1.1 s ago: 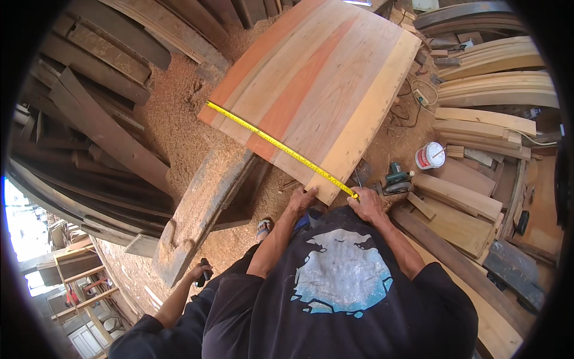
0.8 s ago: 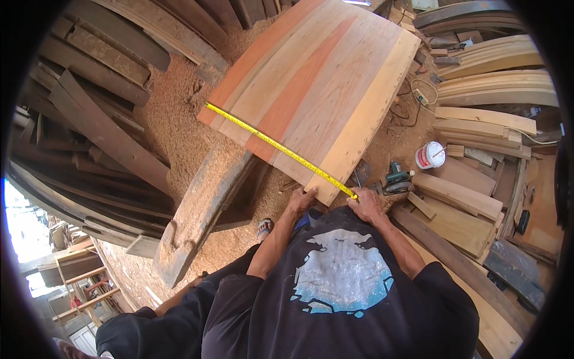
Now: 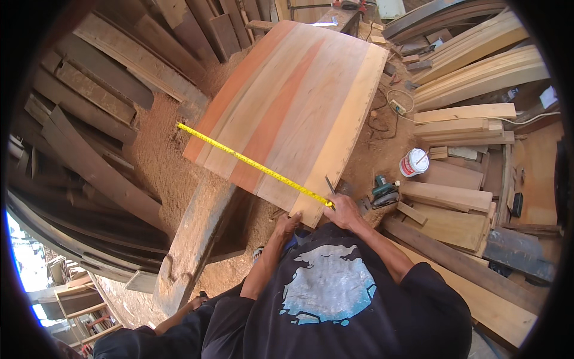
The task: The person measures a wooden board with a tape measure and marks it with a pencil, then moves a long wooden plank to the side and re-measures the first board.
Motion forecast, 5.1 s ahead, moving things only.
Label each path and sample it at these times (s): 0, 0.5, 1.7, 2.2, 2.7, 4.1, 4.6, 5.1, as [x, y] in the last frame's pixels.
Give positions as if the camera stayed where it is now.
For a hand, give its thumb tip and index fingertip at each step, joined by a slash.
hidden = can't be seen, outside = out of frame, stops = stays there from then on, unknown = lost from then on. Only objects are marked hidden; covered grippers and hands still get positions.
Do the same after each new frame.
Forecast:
yellow tape measure: [329, 205] hidden [315, 171] stops
dark pencil: [330, 186] [321, 150] [313, 146] stops
left hand: [301, 212]/[301, 214] [300, 212]/[299, 213] [298, 224]/[296, 226] [295, 216]/[296, 214] [299, 202]/[300, 198] [300, 205]/[303, 193] [309, 223]/[305, 223] [306, 225]/[307, 214]
right hand: [325, 208]/[328, 199] [308, 172]/[315, 161] [351, 201]/[353, 199] [341, 187]/[341, 182] [344, 185]/[343, 180] [356, 191]/[353, 188] [331, 225]/[330, 222] [320, 224]/[319, 220]

